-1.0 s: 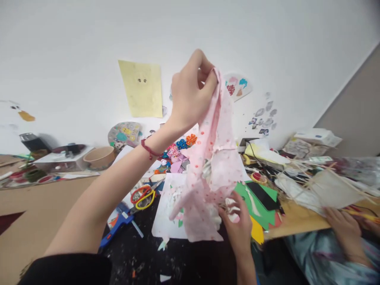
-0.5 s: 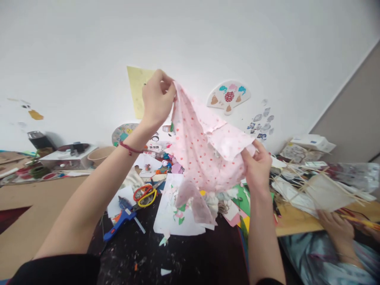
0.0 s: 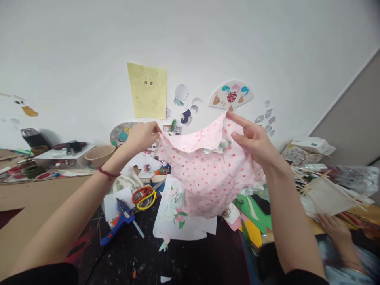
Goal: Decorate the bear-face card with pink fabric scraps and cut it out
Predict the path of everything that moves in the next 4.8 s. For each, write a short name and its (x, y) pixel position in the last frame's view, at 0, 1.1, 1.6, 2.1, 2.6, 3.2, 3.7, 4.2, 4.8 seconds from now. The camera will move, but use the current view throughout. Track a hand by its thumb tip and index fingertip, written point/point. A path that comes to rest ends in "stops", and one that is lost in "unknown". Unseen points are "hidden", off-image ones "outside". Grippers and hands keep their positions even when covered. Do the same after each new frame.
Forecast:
pink polka-dot fabric: (209, 168) (184, 176) (190, 167) (207, 186) (190, 230) (186, 243) (188, 240) (185, 248) (185, 242)
left hand: (156, 134)/(160, 133) (166, 119)/(176, 119) (149, 113)/(158, 117) (160, 152)/(166, 151) (141, 235)/(159, 224) (139, 258)/(146, 244) (147, 254)/(156, 248) outside (197, 284)/(200, 284)
right hand: (233, 134)/(228, 113) (196, 116)/(203, 114) (229, 112)/(234, 120) (242, 151)/(249, 162) (233, 264)/(228, 266) (237, 284)/outside (222, 272)/(222, 274) outside/(221, 284) (223, 282)/(223, 284)

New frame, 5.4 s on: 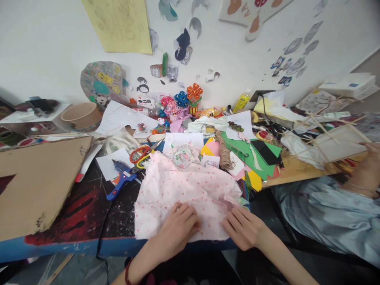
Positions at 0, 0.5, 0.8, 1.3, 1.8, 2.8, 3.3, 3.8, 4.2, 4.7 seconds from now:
pink polka-dot fabric: (189, 196) (188, 198) (187, 196) (191, 198) (194, 196) (195, 199) (198, 200) (196, 200) (199, 199) (200, 188)
left hand: (198, 226)/(198, 227) (192, 246)/(190, 228) (193, 224)/(200, 220) (190, 226)/(198, 219) (210, 241)/(200, 217) (191, 219)/(195, 218) (196, 199)/(197, 204) (160, 173)/(162, 183) (193, 188)/(191, 195) (160, 158)/(159, 165)
right hand: (227, 224)/(227, 223) (228, 219)/(229, 219) (238, 212)/(232, 209) (221, 226)/(198, 216) (213, 217)/(214, 208) (225, 216)/(226, 199) (226, 213)/(219, 202) (229, 213)/(222, 202) (226, 215)/(222, 199) (228, 212)/(227, 196)

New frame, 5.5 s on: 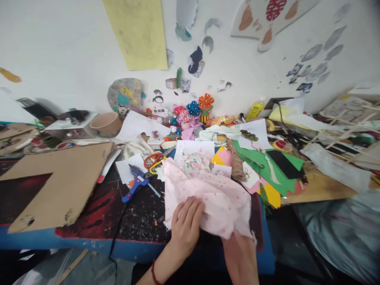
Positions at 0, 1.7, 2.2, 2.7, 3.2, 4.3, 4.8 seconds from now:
pink polka-dot fabric: (208, 199) (187, 57) (192, 135) (188, 127) (169, 110) (177, 105) (187, 116)
yellow and red scissors: (155, 162) (112, 131) (163, 173) (168, 185) (161, 144) (145, 135) (159, 142)
left hand: (195, 216)/(203, 206) (124, 131)/(118, 129) (171, 162)/(168, 167) (172, 178)/(178, 176) (160, 134)/(170, 140) (152, 129)/(151, 133) (164, 140)/(161, 141)
right hand: (229, 224)/(221, 219) (206, 59)/(207, 44) (198, 133)/(192, 132) (197, 96)/(194, 104) (173, 90)/(169, 92) (198, 92)/(200, 96) (210, 107)/(216, 117)

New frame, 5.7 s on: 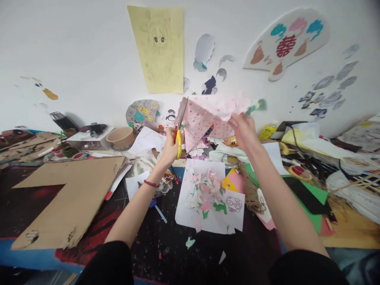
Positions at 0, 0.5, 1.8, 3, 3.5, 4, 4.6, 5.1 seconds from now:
pink polka-dot fabric: (211, 116) (202, 145) (202, 146) (204, 147) stops
yellow and red scissors: (179, 136) hidden (189, 183) (189, 170) (191, 169) (192, 168) (193, 165) (194, 164)
right hand: (231, 116)/(236, 119) (216, 148)/(222, 149) (215, 157)/(221, 157) stops

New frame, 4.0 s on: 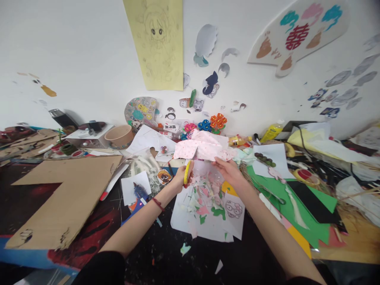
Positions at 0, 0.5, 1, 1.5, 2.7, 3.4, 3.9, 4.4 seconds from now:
yellow and red scissors: (189, 169) (191, 166) (192, 166) (185, 183) (211, 189) (209, 187) (208, 185) (210, 183)
left hand: (195, 160)/(194, 173) (196, 157)/(196, 170) (197, 157)/(195, 170) (191, 171)/(193, 188) (215, 177)/(218, 185) (217, 176)/(214, 184) (214, 173)/(214, 184) (216, 171)/(214, 182)
right hand: (215, 158)/(218, 157) (215, 159)/(218, 158) (215, 159)/(218, 158) (219, 156)/(224, 157) (218, 161)/(222, 166) (218, 162)/(225, 166) (217, 164)/(223, 167) (217, 166)/(223, 169)

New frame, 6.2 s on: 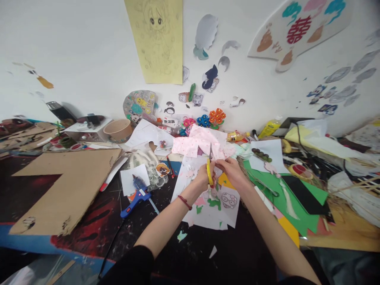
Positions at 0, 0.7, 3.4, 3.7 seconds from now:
yellow and red scissors: (210, 170) (210, 170) hidden (190, 152)
right hand: (216, 160)/(221, 165) (219, 157)/(224, 161) (219, 152)/(225, 143) (221, 154)/(226, 142)

